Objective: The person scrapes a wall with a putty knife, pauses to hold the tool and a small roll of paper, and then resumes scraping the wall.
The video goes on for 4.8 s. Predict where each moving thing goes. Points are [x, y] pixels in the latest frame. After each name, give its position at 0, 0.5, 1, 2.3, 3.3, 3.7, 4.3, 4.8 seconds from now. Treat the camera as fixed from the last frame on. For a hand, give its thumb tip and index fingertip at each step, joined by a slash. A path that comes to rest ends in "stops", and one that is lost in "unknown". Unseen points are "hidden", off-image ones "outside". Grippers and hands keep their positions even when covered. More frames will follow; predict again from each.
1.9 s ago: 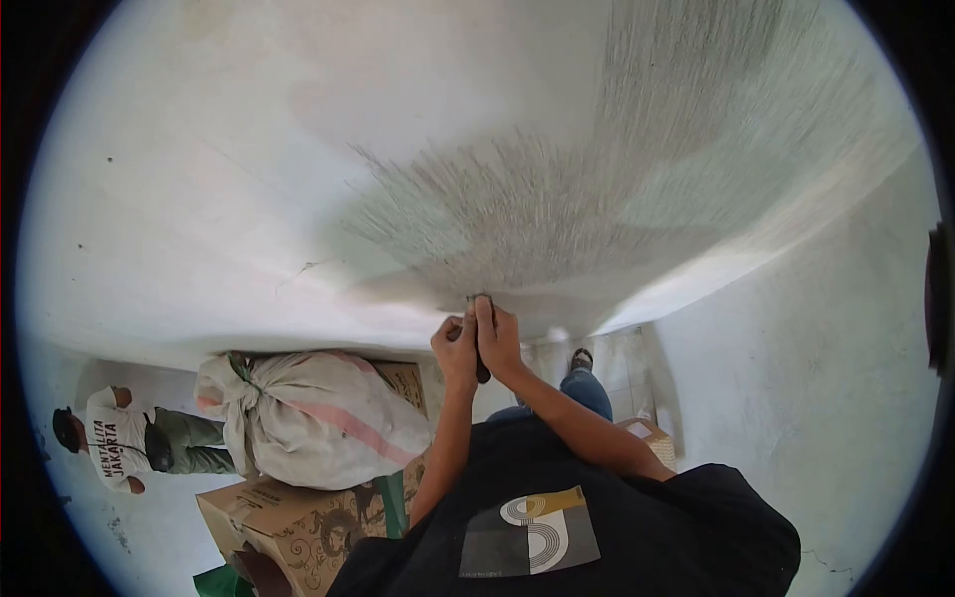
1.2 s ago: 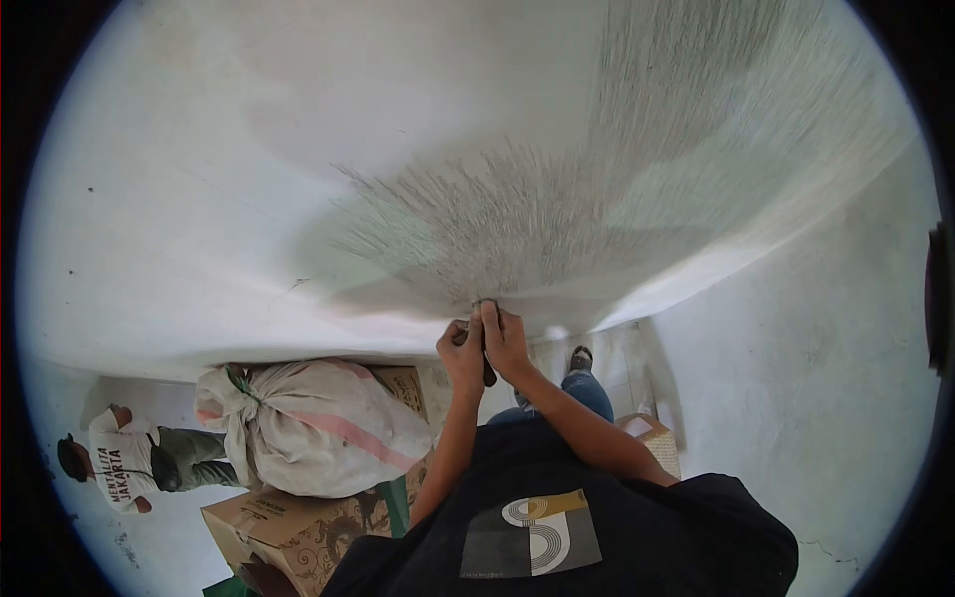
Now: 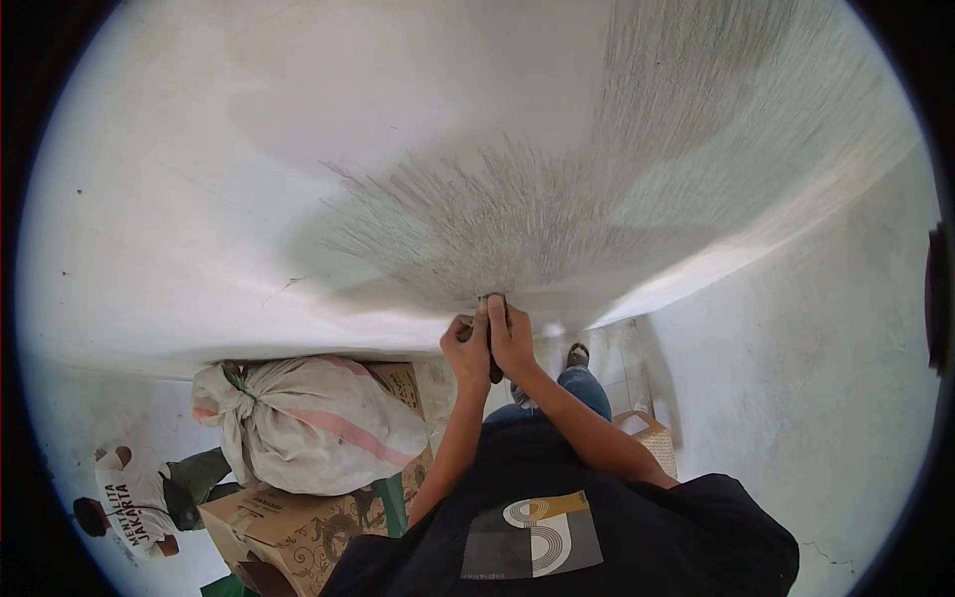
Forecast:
putty knife with a yellow-green handle: [492, 316] [489, 302] [488, 290] [498, 326] [496, 323] [493, 321] [479, 319] [470, 323]
small roll of brown sandpaper: [476, 349] [471, 336] [470, 322] [479, 356] [479, 354] [475, 352] [462, 348] [455, 349]
left hand: [482, 307]/[486, 325] [476, 297]/[483, 317] [477, 282]/[483, 305] [487, 317]/[493, 338] [483, 311]/[489, 335] [482, 309]/[487, 334] [469, 305]/[477, 326] [458, 316]/[465, 337]
right hand: [494, 301]/[487, 322] [490, 287]/[487, 308] [491, 272]/[486, 294] [500, 311]/[496, 332] [498, 303]/[494, 322] [494, 300]/[490, 323] [481, 303]/[479, 323] [465, 306]/[466, 324]

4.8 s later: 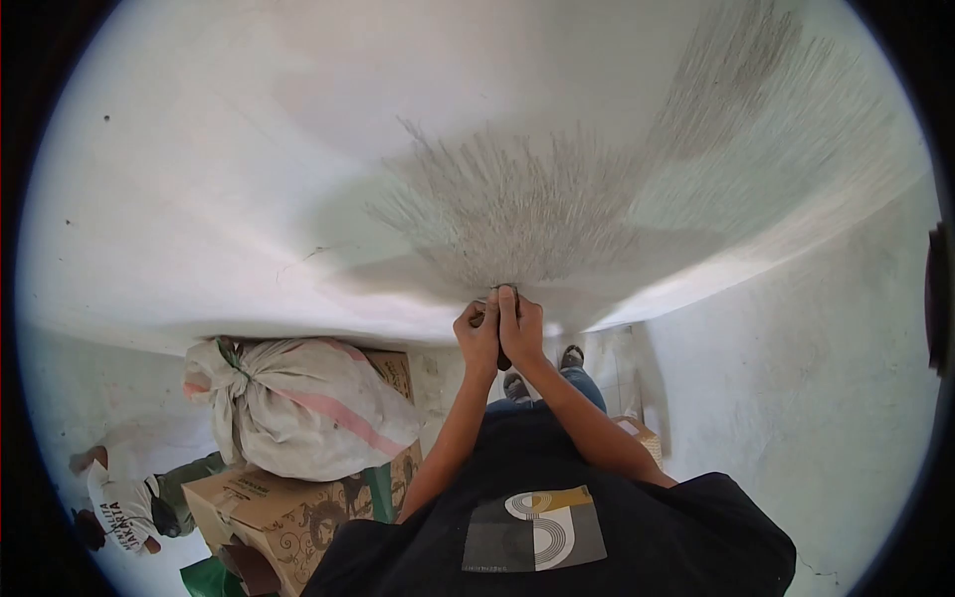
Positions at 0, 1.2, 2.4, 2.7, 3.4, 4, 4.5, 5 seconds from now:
putty knife with a yellow-green handle: [504, 309] [527, 307] [529, 302] [536, 299] [545, 300] [556, 292] [569, 289] [569, 301]
small roll of brown sandpaper: [485, 334] [504, 332] [511, 327] [516, 324] [523, 325] [532, 317] [545, 314] [550, 330]
left hand: [491, 302]/[496, 323] [518, 294]/[518, 319] [518, 287]/[523, 310] [524, 287]/[528, 309] [534, 284]/[536, 308] [545, 282]/[551, 303] [558, 278]/[562, 301] [560, 289]/[561, 310]
right hand: [505, 291]/[501, 310] [533, 287]/[522, 308] [532, 282]/[527, 295] [541, 281]/[533, 296] [554, 278]/[543, 295] [564, 275]/[554, 292] [578, 270]/[568, 290] [579, 280]/[567, 300]

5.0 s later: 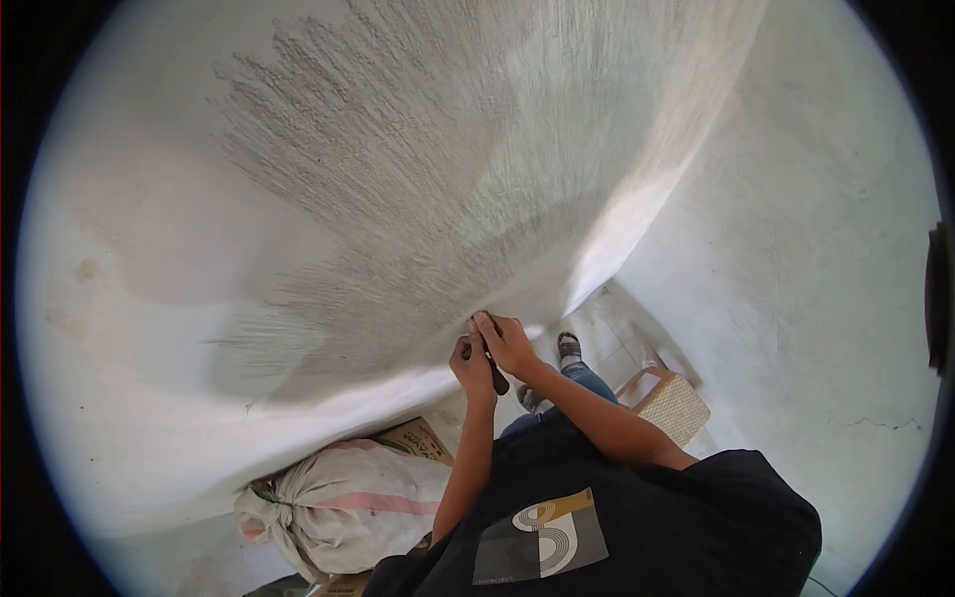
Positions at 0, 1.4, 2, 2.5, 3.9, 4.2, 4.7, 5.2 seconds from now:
putty knife with a yellow-green handle: [486, 334] [534, 437] [403, 304] [398, 310] [379, 315] [383, 308] [349, 311] [364, 315]
small roll of brown sandpaper: [483, 367] [528, 465] [422, 385] [403, 386] [391, 392] [383, 381] [430, 418] [380, 398]
left hand: [473, 328]/[486, 343] [510, 430]/[515, 417] [383, 321]/[422, 310] [379, 307]/[427, 315] [359, 306]/[412, 323] [362, 306]/[412, 325] [441, 373]/[458, 370] [336, 302]/[365, 270]
right hand: [483, 315]/[486, 333] [516, 409]/[502, 409] [346, 243]/[342, 272] [344, 237]/[349, 280] [316, 234]/[335, 280] [313, 219]/[333, 277] [324, 232]/[311, 285] [313, 251]/[321, 277]

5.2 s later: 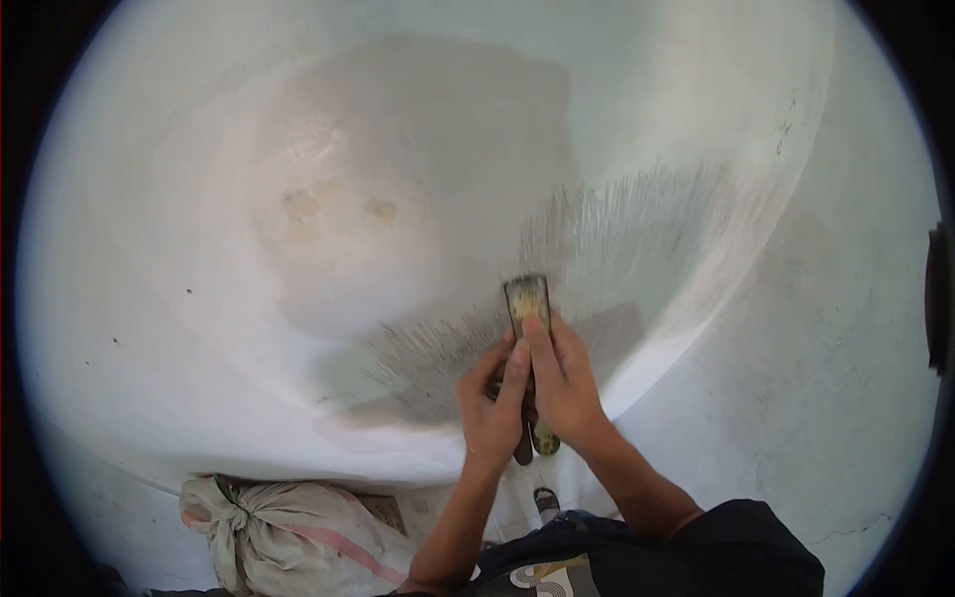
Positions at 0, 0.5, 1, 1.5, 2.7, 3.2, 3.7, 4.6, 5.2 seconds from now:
putty knife with a yellow-green handle: [533, 358] [535, 342] [409, 464] outside hidden hidden outside [520, 336] [524, 309]
small roll of brown sandpaper: [512, 418] [466, 397] [389, 518] outside hidden hidden hidden hidden hidden
left hand: [522, 344]/[525, 334] [503, 355]/[515, 349] [393, 487]/[385, 475] outside unknown
right hand: [534, 308]/[510, 326] [539, 301]/[507, 326] [395, 406]/[371, 434] [291, 596]/outside unknown

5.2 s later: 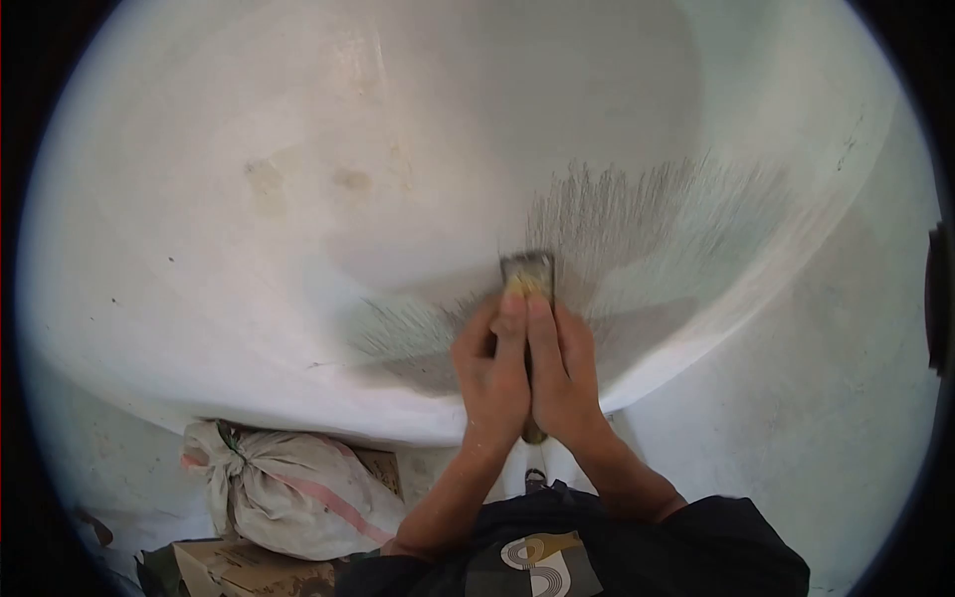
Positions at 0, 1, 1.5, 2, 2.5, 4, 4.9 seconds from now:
putty knife with a yellow-green handle: [530, 340] [552, 352] [569, 337] [585, 339] [579, 325] [561, 357] [550, 337]
left hand: [512, 316]/[529, 322] [532, 280]/[558, 296] [552, 261]/[571, 270] [566, 262]/[591, 263] [564, 249]/[576, 241] [543, 264]/[556, 255] [536, 305]/[546, 295]
right hand: [533, 312]/[513, 331] [566, 282]/[532, 320] [587, 264]/[541, 289] [598, 270]/[560, 294] [597, 260]/[560, 273] [572, 279]/[546, 295] [561, 307]/[535, 318]

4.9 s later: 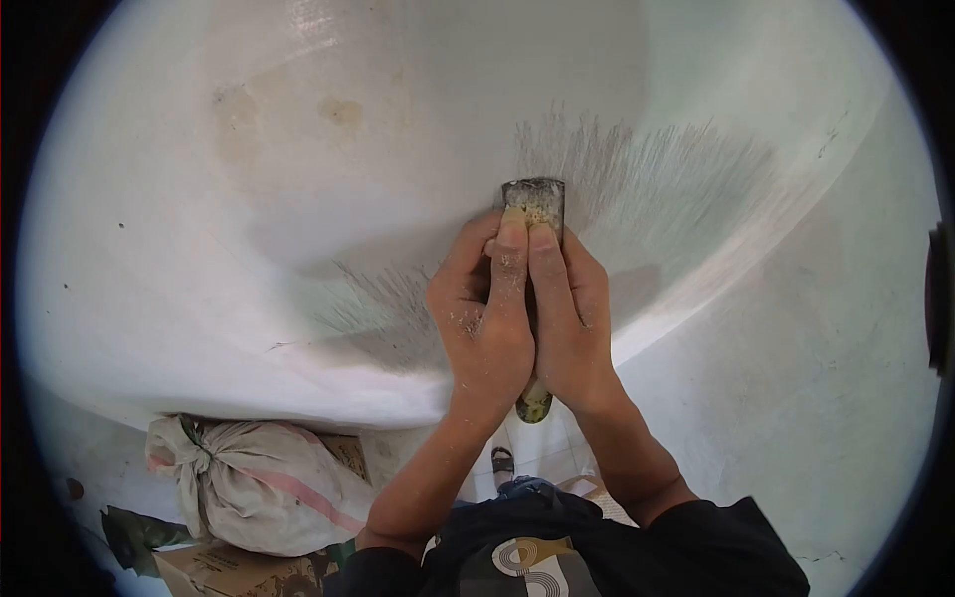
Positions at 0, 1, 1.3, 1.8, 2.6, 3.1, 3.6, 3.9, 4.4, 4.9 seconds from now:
putty knife with a yellow-green handle: [533, 296] [530, 298] [527, 307] [518, 312] [529, 325] [524, 340] [501, 352] [513, 349] [507, 348] [508, 355]
left hand: [518, 258]/[526, 251] [509, 271]/[522, 272] [512, 245]/[525, 247] [502, 225]/[520, 224] [516, 219]/[533, 222] [508, 257]/[520, 246] [483, 275]/[497, 270] [495, 267]/[509, 270] [493, 280]/[506, 281] [488, 288]/[503, 291]
right hand: [545, 261]/[515, 276] [537, 258]/[507, 271] [535, 254]/[503, 262] [536, 245]/[500, 262] [551, 227]/[510, 250] [540, 254]/[499, 267] [509, 267]/[480, 276] [523, 272]/[491, 279] [517, 282]/[487, 295] [512, 285]/[487, 297]

